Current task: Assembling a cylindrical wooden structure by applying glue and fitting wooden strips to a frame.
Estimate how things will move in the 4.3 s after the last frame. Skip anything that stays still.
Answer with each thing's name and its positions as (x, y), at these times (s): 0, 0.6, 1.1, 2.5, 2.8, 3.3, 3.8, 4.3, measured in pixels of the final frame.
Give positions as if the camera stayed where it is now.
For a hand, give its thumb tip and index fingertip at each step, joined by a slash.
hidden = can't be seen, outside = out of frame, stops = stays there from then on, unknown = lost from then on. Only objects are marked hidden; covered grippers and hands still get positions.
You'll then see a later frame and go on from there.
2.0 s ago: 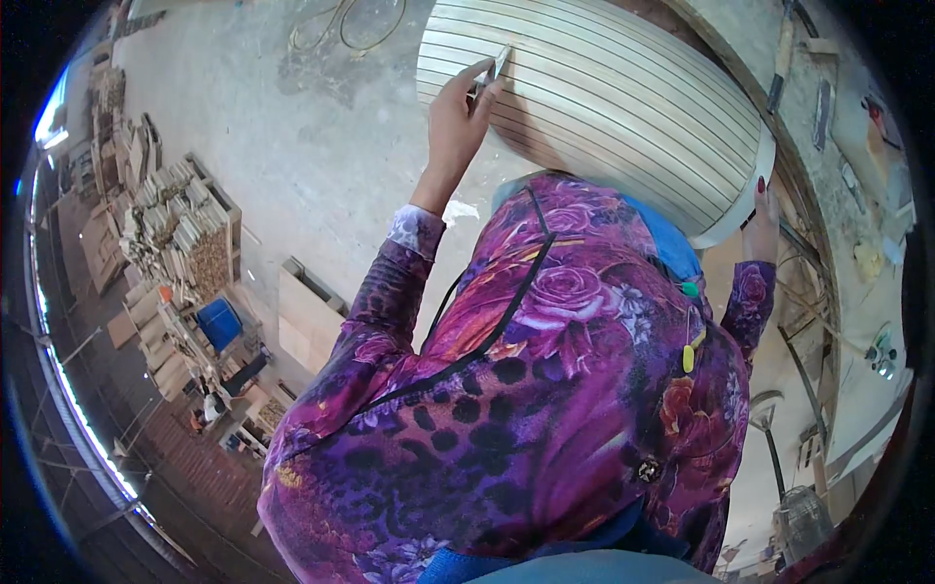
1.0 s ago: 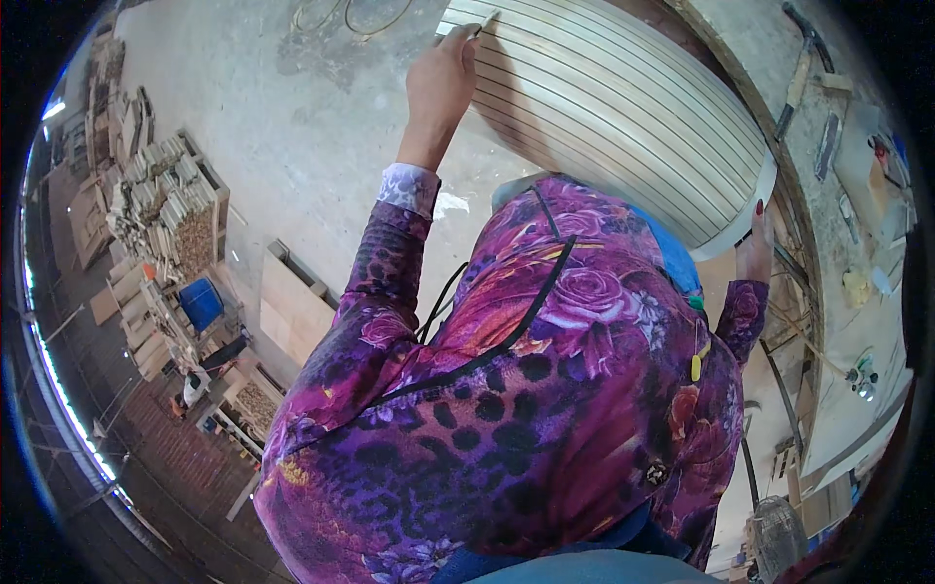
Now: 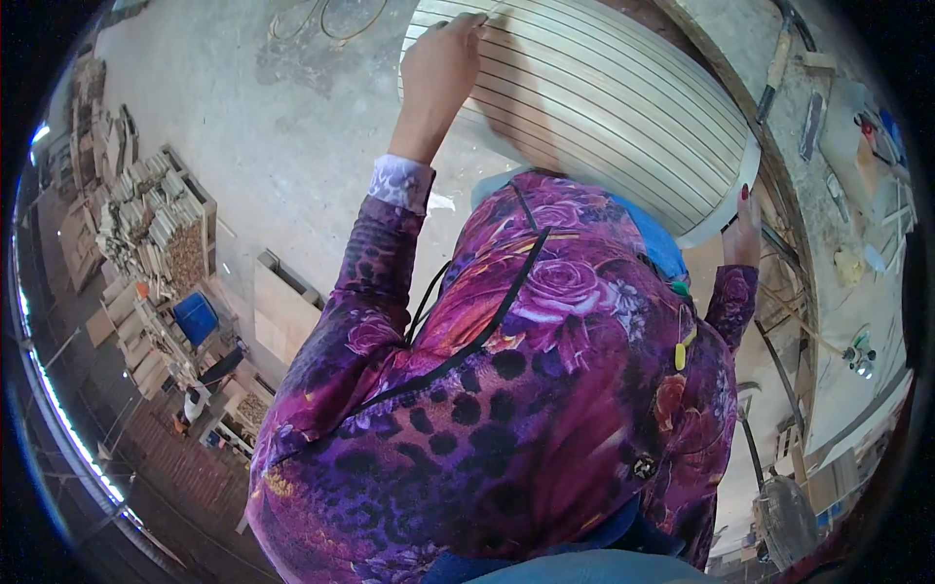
slatted wooden barrel with white rim: (592, 105) (586, 100) (593, 96) (593, 142) (581, 140) (579, 123) (584, 106) (601, 113)
knife with wooden handle: (482, 22) (517, 45) (576, 88) (619, 238) (632, 239) (611, 201) (388, 107) (412, 60)
left hand: (476, 34)/(479, 19) (514, 54)/(522, 43) (561, 87)/(573, 73) (608, 248)/(609, 234) (616, 251)/(620, 235) (605, 215)/(610, 202) (391, 96)/(399, 86) (425, 60)/(432, 65)
right hand: (743, 192)/(738, 179) (738, 189)/(740, 177) (737, 188)/(737, 172) (714, 161)/(703, 141) (710, 158)/(698, 146) (703, 212)/(691, 198) (708, 202)/(694, 191) (732, 216)/(721, 199)

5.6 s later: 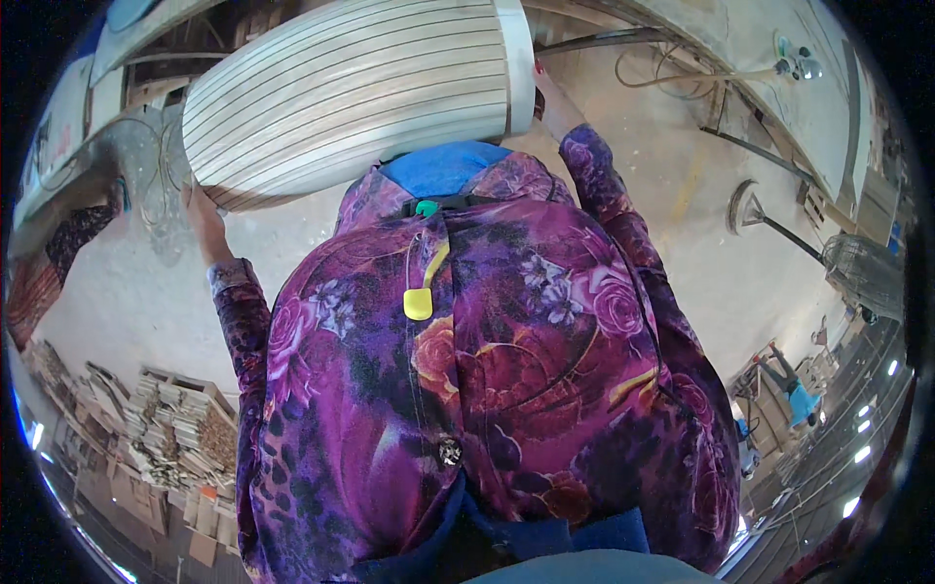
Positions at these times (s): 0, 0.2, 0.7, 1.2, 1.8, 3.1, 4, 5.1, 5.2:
slatted wooden barrel with white rim: (358, 95) (359, 96) (361, 107) (367, 115) (370, 105) (365, 103) (363, 95) (373, 110) (373, 110)
left hand: (196, 176)/(201, 172) (198, 177)/(199, 172) (197, 168)/(192, 156) (206, 170)/(202, 164) (218, 171)/(217, 161) (219, 172)/(209, 162) (192, 164)/(199, 155) (203, 155)/(206, 148) (195, 153)/(207, 148)
right hand: (532, 73)/(519, 67) (525, 82)/(514, 79) (531, 67)/(518, 59) (538, 29)/(525, 31) (539, 91)/(541, 73) (528, 69)/(537, 51) (551, 23)/(518, 37) (533, 55)/(524, 54) (539, 41)/(521, 42)

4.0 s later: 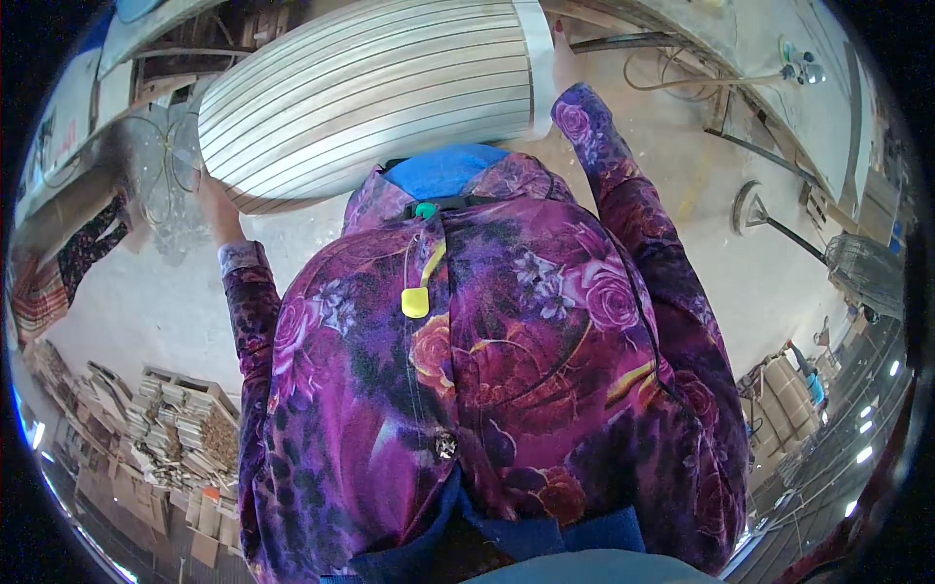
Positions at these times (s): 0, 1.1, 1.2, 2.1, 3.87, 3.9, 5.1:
slatted wooden barrel with white rim: (373, 95) (382, 111) (383, 110) (373, 98) (381, 104) (381, 103) (397, 100)
left hand: (200, 163)/(207, 153) (211, 154)/(214, 146) (203, 152)/(215, 147) (210, 163)/(211, 157) (211, 160)/(214, 155) (213, 160)/(214, 158) (243, 153)/(252, 149)
right hand: (558, 25)/(525, 39) (541, 57)/(531, 56) (546, 43)/(528, 44) (545, 59)/(533, 54) (547, 19)/(531, 15) (546, 18)/(530, 14) (578, 50)/(566, 49)

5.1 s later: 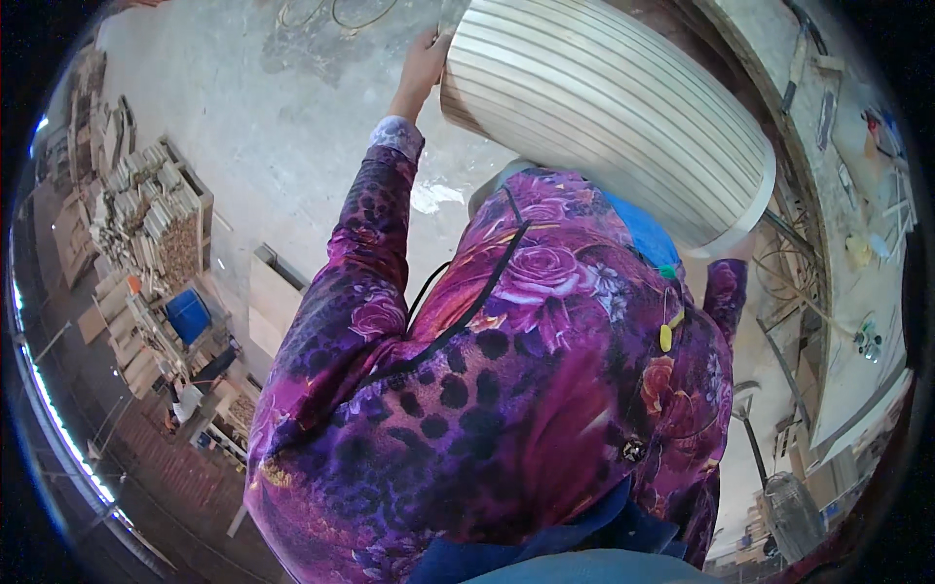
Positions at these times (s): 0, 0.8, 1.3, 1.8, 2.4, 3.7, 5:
slatted wooden barrel with white rim: (606, 117) (615, 100) (610, 116) (615, 104) (612, 126) (611, 128) (616, 118)
knife with wooden handle: (443, 28) (444, 38) (447, 46) (442, 50) (448, 46) hidden hidden
left hand: (448, 32)/(454, 36) (454, 38)/(461, 37) (458, 46)/(467, 48) (454, 45)/(462, 43) (460, 53)/(465, 48) (442, 14)/(455, 11) (416, 11)/(437, 11)
right hand: (748, 205)/(737, 194) (763, 222)/(745, 197) (783, 212)/(761, 190) (753, 220)/(744, 199) (784, 213)/(760, 197) (747, 235)/(733, 210) (724, 238)/(707, 211)

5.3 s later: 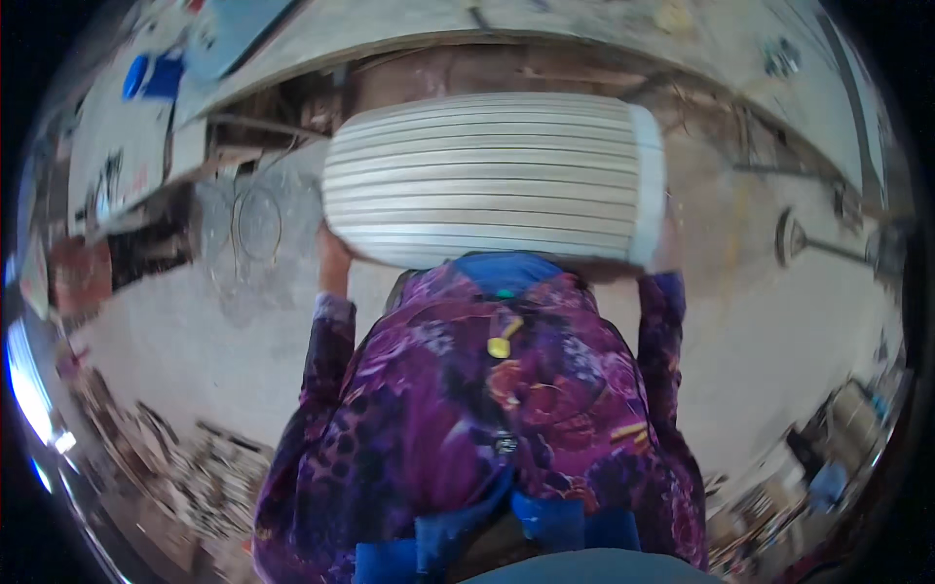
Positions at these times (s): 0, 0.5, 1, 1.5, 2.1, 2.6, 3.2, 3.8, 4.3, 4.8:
slatted wooden barrel with white rim: (494, 178) (564, 171) (542, 160) (458, 136) (436, 140) (402, 188) (354, 140) (409, 112) (440, 136) (436, 175)
knife with wooden handle: hidden (376, 163) (338, 186) (231, 188) (238, 215) (219, 320) (260, 347) hidden hidden hidden
left hand: (330, 214)/(342, 202) (383, 179)/(391, 167) (344, 192)/(350, 190) (263, 206)/(271, 187) (256, 218)/(261, 203) (222, 312)/(224, 297) (257, 341)/(261, 323) (213, 236)/(222, 224) (243, 147)/(228, 147) (237, 173)/(215, 170)
right hand: (655, 200)/(645, 189) (698, 194)/(707, 171) (636, 103)/(622, 85) (255, 178)/(253, 184) (238, 193)/(246, 182) (358, 50)/(351, 47) (409, 255)/(313, 240) (446, 147)/(372, 167) (416, 87)/(373, 44) (391, 74)/(353, 28)

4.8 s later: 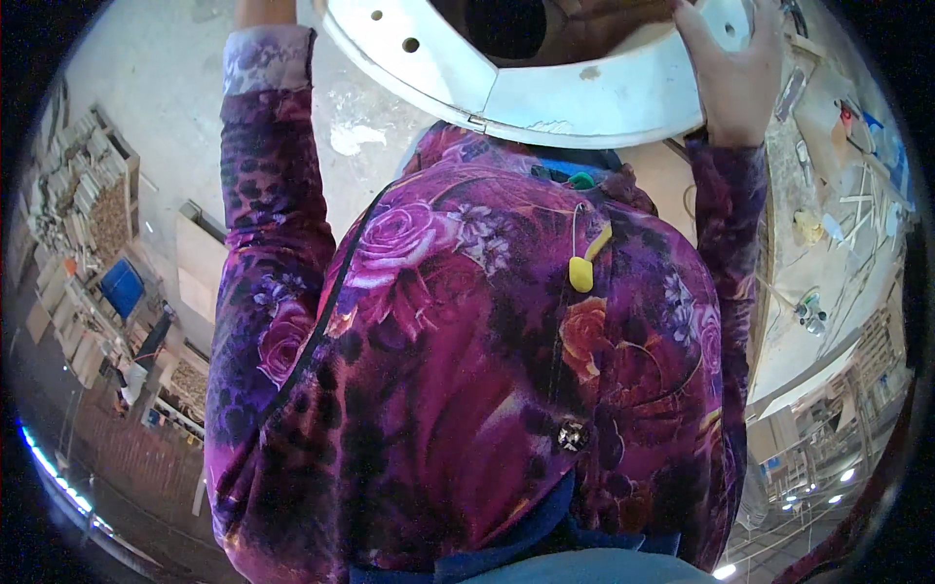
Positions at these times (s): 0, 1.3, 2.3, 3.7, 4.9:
slatted wooden barrel with white rim: (526, 58) outside outside outside (557, 2)
knife with wooden handle: hidden outside (810, 135) (850, 139) (850, 139)
right hand: (688, 17)/outside (830, 229)/(834, 219) (837, 236)/(830, 241) (885, 284)/(890, 279) (688, 105)/(704, 40)

